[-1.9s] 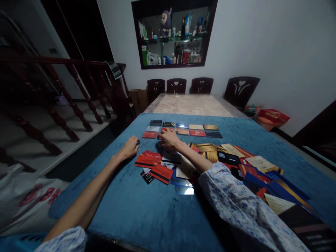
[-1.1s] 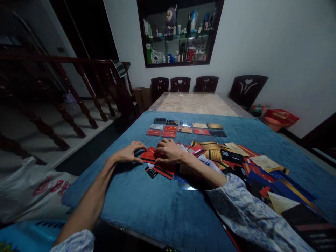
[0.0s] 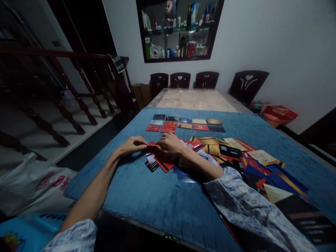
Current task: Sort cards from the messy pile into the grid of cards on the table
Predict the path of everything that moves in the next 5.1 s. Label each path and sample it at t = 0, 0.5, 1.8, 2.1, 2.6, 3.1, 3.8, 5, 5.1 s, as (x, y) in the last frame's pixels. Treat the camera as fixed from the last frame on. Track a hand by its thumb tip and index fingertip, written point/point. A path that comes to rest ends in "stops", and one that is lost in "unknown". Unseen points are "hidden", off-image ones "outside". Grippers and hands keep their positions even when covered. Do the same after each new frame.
red card with black stripe: (152, 146) (153, 142) (153, 139) (154, 140) (156, 138) (163, 133) (168, 129) stops
left hand: (148, 147)/(148, 148) (148, 143)/(148, 146) (147, 145)/(151, 134) (147, 145)/(151, 134) (149, 142)/(153, 134) (155, 137)/(161, 130) (161, 133)/(164, 129) stops
right hand: (156, 147)/(160, 148) (162, 142)/(158, 140) (160, 145)/(159, 134) (160, 146)/(160, 137) (161, 144)/(162, 136) (169, 138)/(170, 133) (174, 133)/(174, 131) stops

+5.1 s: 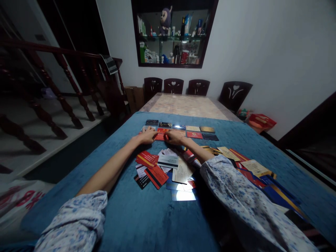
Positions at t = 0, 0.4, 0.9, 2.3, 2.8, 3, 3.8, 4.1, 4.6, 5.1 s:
silver-white card with dark stripe: (167, 161) (167, 161) (167, 161) (168, 155) (168, 155) (168, 155) (166, 151) (166, 148) stops
left hand: (153, 140)/(158, 138) (152, 140)/(159, 137) (154, 143)/(158, 140) (161, 166)/(166, 160) (163, 162)/(168, 157) (163, 161)/(168, 156) (158, 151)/(163, 150) (157, 149)/(162, 145) (158, 148)/(161, 142) (158, 152)/(161, 141)
right hand: (167, 139)/(165, 138) (167, 140)/(165, 138) (171, 140)/(168, 138) (174, 164)/(172, 158) (174, 165)/(172, 155) (174, 163)/(172, 155) (178, 152)/(173, 151) (178, 150)/(172, 145) (176, 148)/(171, 141) (174, 151)/(171, 142)

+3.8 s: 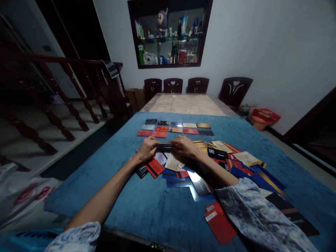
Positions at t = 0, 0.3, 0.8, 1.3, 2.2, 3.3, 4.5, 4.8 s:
silver-white card with dark stripe: (164, 147) (164, 144) (164, 142) (163, 143) (163, 142) (152, 131) (147, 126) (147, 127)
left hand: (156, 147)/(161, 146) (155, 145)/(160, 141) (156, 144)/(159, 139) (157, 148)/(160, 138) (156, 147)/(160, 139) (145, 135)/(150, 131) (141, 130)/(145, 129) (141, 130)/(144, 130)
right hand: (174, 147)/(170, 146) (174, 145)/(169, 141) (173, 144)/(168, 137) (171, 146)/(168, 138) (169, 148)/(170, 141) (156, 136)/(158, 131) (153, 130)/(153, 127) (152, 130)/(153, 127)

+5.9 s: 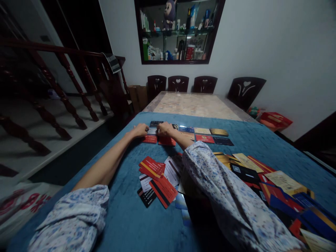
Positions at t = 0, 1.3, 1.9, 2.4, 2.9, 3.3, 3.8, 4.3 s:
red card with gold stripe: (152, 168) (152, 168) (153, 168) (150, 164) (150, 162) (150, 160) (151, 154) (151, 153)
left hand: (145, 134)/(149, 132) (142, 152)/(149, 152) (144, 162)/(151, 163) (142, 165)/(150, 161) (143, 164)/(149, 158) (144, 161)/(147, 160) (140, 153)/(147, 150) (142, 153)/(147, 147)
right hand: (158, 133)/(158, 131) (162, 144)/(159, 144) (160, 160)/(155, 159) (154, 171)/(155, 162) (155, 170)/(155, 161) (157, 164)/(156, 161) (159, 152)/(157, 154) (161, 152)/(154, 146)

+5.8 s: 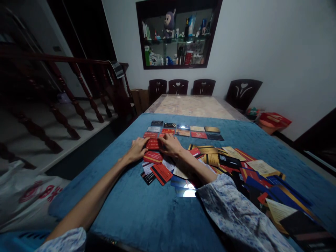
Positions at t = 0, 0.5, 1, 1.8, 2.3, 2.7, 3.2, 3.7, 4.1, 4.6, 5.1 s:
red card with gold stripe: (153, 143) (158, 140) (163, 136) (164, 134) (165, 135) (165, 135) (165, 135) (166, 136) stops
left hand: (146, 149)/(151, 139) (152, 146)/(157, 137) (156, 141)/(161, 136) (158, 140)/(161, 137) (159, 139)/(162, 137) (158, 140)/(163, 137) (158, 140)/(163, 137) (158, 139)/(163, 138) (161, 141)/(166, 138) (171, 146)/(175, 142) (191, 157)/(190, 153)
right hand: (160, 149)/(158, 140) (165, 144)/(165, 141) (171, 140)/(170, 140) (171, 140)/(171, 138) (173, 140)/(170, 139) (173, 139)/(170, 139) (173, 140)/(170, 139) (172, 139)/(170, 137) (178, 139)/(174, 137) (189, 145)/(184, 145) (202, 155)/(194, 153)

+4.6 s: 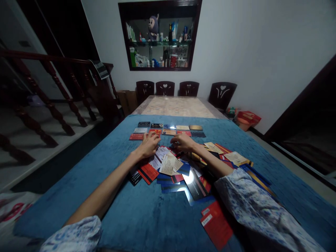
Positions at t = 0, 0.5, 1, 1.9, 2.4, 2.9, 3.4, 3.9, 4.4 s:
red card with gold emblem: (178, 152) (178, 152) (178, 152) (174, 150) (173, 148) (172, 146) stops
left hand: (157, 146)/(162, 143) (176, 155)/(175, 152) (178, 158)/(176, 156) (170, 153)/(171, 154) (166, 149)/(170, 149) (165, 149)/(171, 142) (165, 150)/(172, 142) stops
right hand: (175, 144)/(171, 144) (186, 152)/(180, 152) (185, 154)/(180, 154) (182, 152)/(177, 152) (181, 148)/(177, 149) (179, 148)/(175, 142) (180, 147)/(177, 140) (180, 149)/(176, 140) (179, 150)/(176, 140)

